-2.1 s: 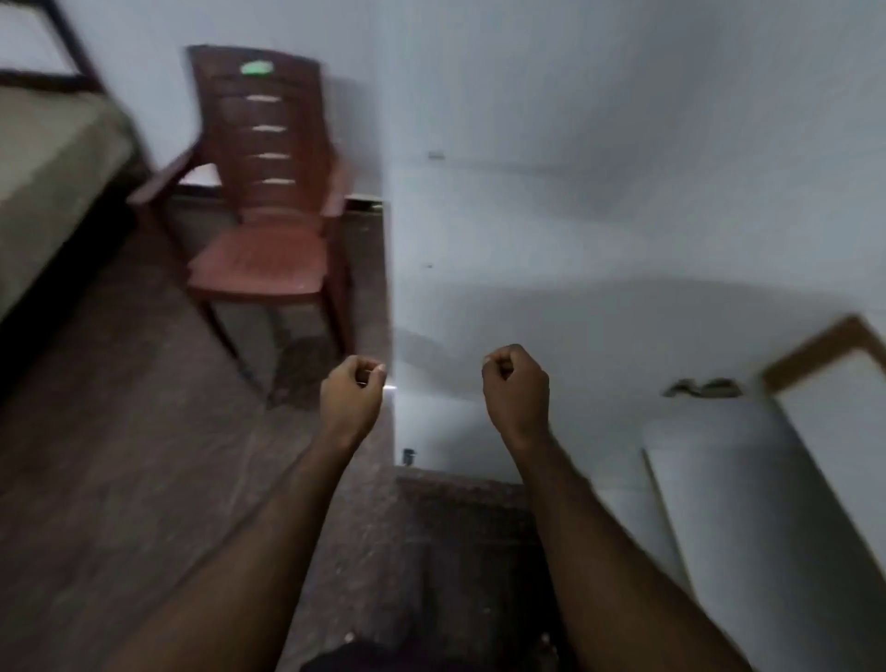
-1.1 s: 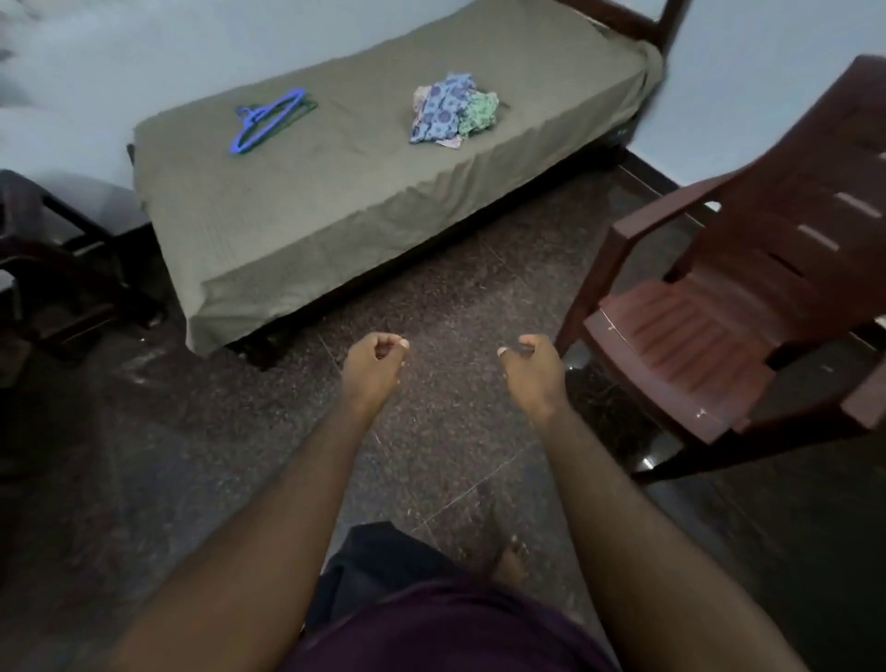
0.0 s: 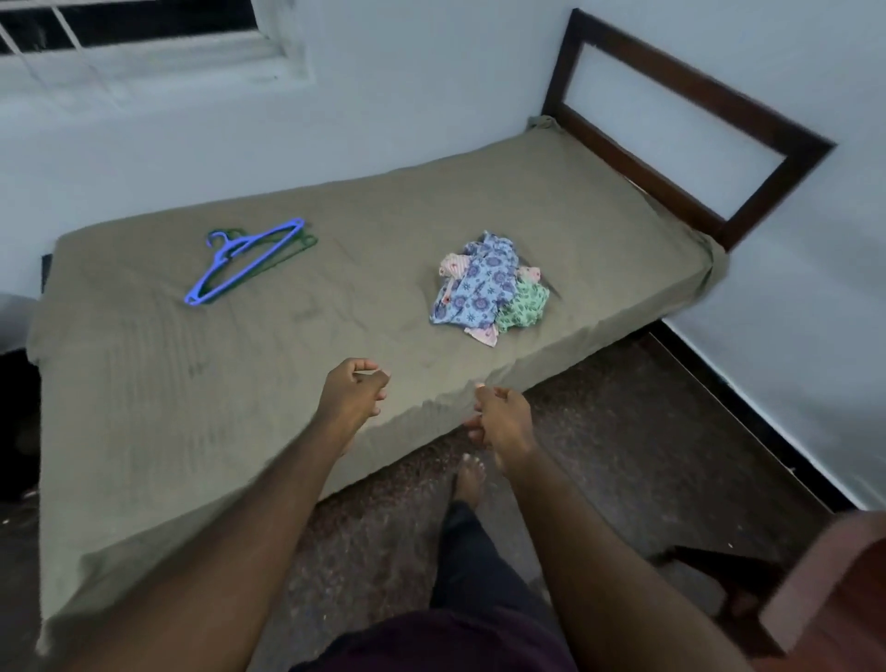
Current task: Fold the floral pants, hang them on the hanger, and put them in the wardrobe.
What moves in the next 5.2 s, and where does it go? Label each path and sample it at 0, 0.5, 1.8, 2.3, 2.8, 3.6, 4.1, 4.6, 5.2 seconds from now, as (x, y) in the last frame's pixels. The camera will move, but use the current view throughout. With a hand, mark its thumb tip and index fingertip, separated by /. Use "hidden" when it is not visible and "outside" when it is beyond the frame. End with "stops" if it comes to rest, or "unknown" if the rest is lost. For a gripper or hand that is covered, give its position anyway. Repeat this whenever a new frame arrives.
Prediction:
blue and purple floral pants: (479, 284) (479, 284) (425, 251) (376, 229) (321, 204) (344, 246) (361, 244) (375, 268) (380, 229)
left hand: (384, 371)/(376, 368) (437, 265)/(431, 267) (427, 194)/(439, 198) (333, 166)/(356, 204) (288, 137)/(317, 134) (313, 171)/(311, 131) (298, 149)/(303, 135) (321, 190)/(337, 186) (298, 103)/(272, 103)
right hand: (478, 384)/(482, 394) (501, 281)/(500, 281) (444, 179)/(437, 187) unknown

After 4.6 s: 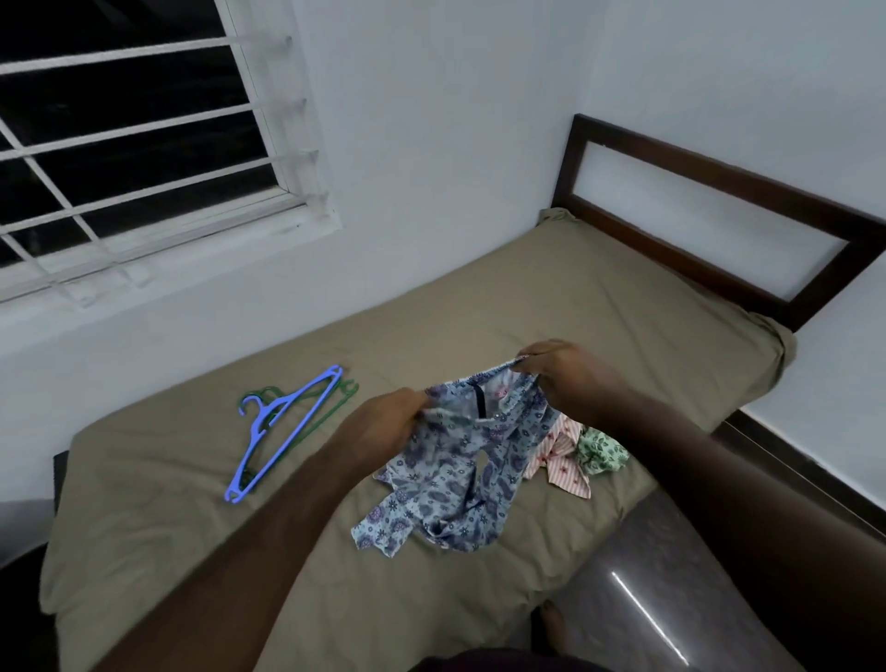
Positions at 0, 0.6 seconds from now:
blue and purple floral pants: (464, 461) (470, 421)
left hand: (416, 415)/(430, 403) (390, 336)/(360, 342)
right hand: (551, 380)/(513, 370) (565, 304)/(574, 306)

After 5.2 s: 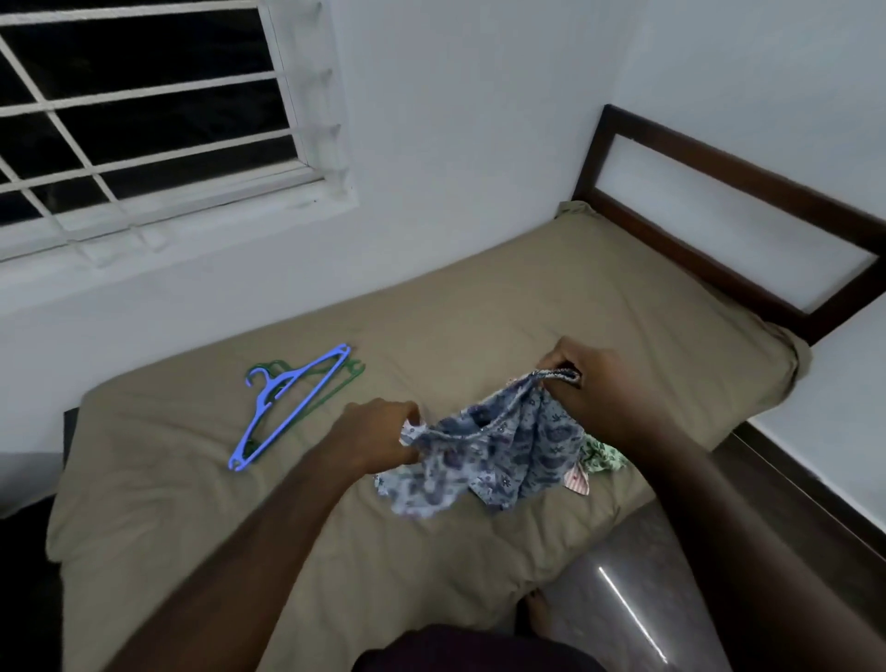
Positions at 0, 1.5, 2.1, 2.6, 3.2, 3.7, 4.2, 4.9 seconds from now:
blue and purple floral pants: (491, 446) (525, 156) (457, 189) (463, 199) (464, 193) (448, 109) outside (399, 31)
left hand: (420, 450)/(413, 417) outside outside outside outside outside unknown
right hand: (553, 381)/(545, 375) outside outside outside (543, 34)/outside outside unknown

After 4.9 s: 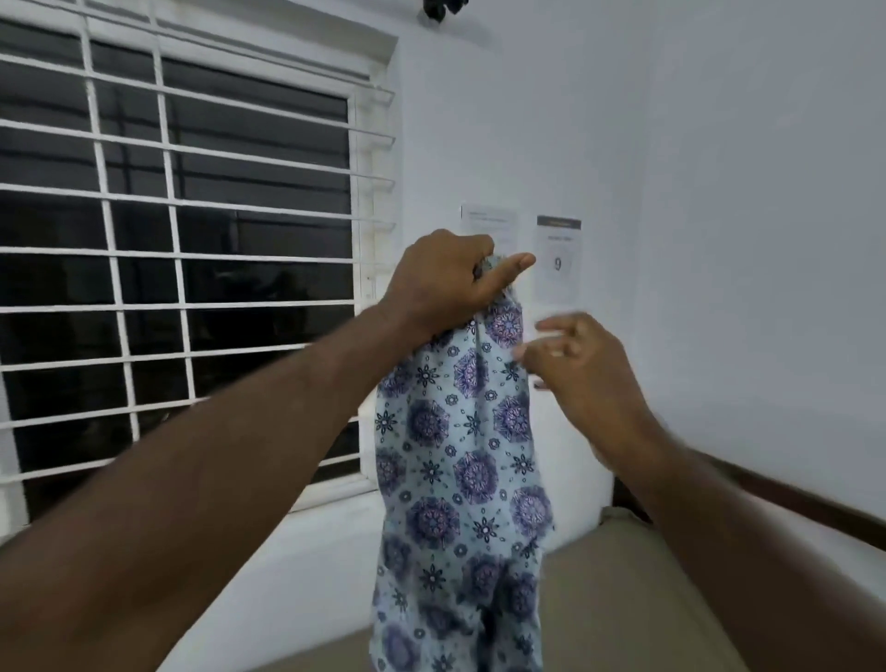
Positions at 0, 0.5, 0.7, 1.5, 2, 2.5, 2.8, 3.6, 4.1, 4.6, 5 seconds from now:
blue and purple floral pants: (460, 485) (451, 501) (448, 493) (444, 515) (501, 479) (560, 421) (521, 430) (468, 521) (489, 470) outside outside
left hand: (525, 254)/(468, 281) (524, 266)/(468, 281) (502, 257)/(452, 274) (508, 273)/(453, 284) (537, 280)/(487, 283) (484, 303)/(468, 298) (424, 322)/(417, 317) (447, 408)/(425, 383) (349, 432)/(363, 417) outside outside
right hand: (514, 346)/(530, 333) (535, 481)/(484, 522) (536, 491)/(520, 528) (506, 492)/(506, 515) (549, 465)/(540, 443) (592, 382)/(597, 381) (565, 393)/(562, 387) (536, 516)/(541, 512) (520, 469)/(526, 466) outside outside

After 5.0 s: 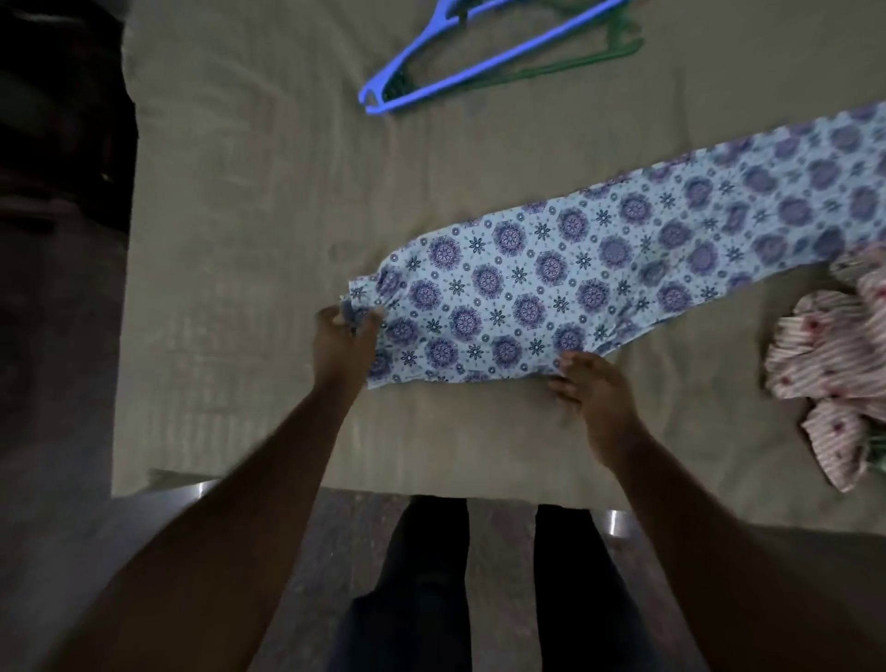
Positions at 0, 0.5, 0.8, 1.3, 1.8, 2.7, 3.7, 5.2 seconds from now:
blue and purple floral pants: (609, 263) (581, 271) (566, 271) (564, 278) (606, 266) (617, 266) (647, 243) (643, 257)
left hand: (378, 308)/(352, 318) (350, 277)/(331, 267) (329, 259)/(332, 273) (312, 298)/(301, 310) (481, 319)/(444, 263) (617, 349)/(564, 302) (722, 263)/(693, 216) (672, 183)/(649, 187)
right hand: (564, 363)/(561, 359) (539, 382)/(534, 380) (539, 377)/(532, 376) (526, 390)/(520, 378) (597, 354)/(592, 348) (839, 223)/(850, 231) outside outside

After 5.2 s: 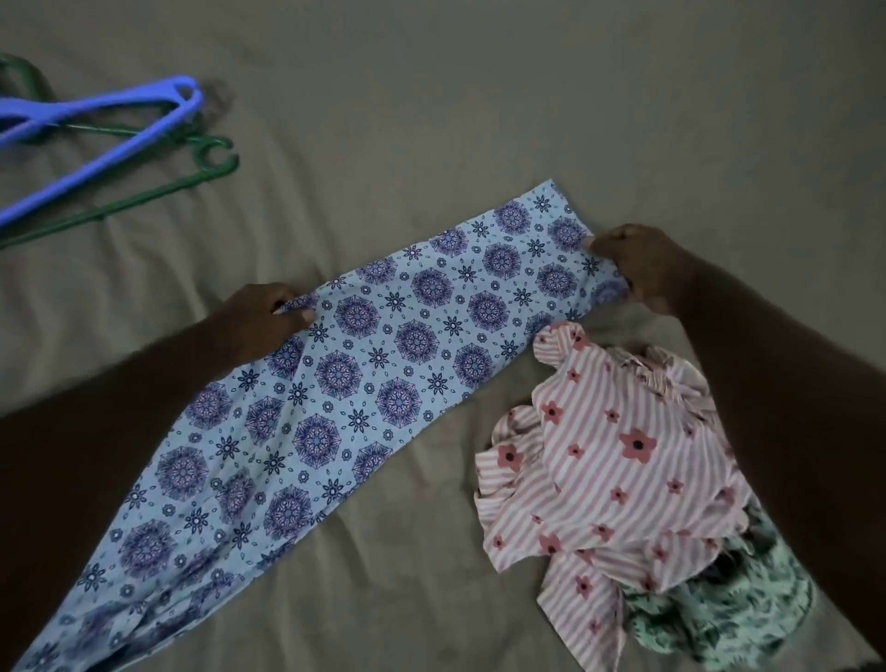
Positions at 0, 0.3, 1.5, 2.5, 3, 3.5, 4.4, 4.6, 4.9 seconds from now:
blue and purple floral pants: (312, 409) (340, 404) (457, 331) (291, 480) (86, 515) outside outside outside outside
left hand: (319, 311)/(305, 317) (425, 263)/(399, 265) (588, 239)/(577, 235) (362, 223)/(408, 279) (9, 519)/(32, 521) outside outside outside outside
right hand: (578, 245)/(588, 254) (556, 249)/(564, 249) (605, 314)/(611, 305) (416, 258)/(420, 271) outside outside (208, 523)/(261, 504) (201, 521)/(215, 497) (224, 415)/(236, 392)

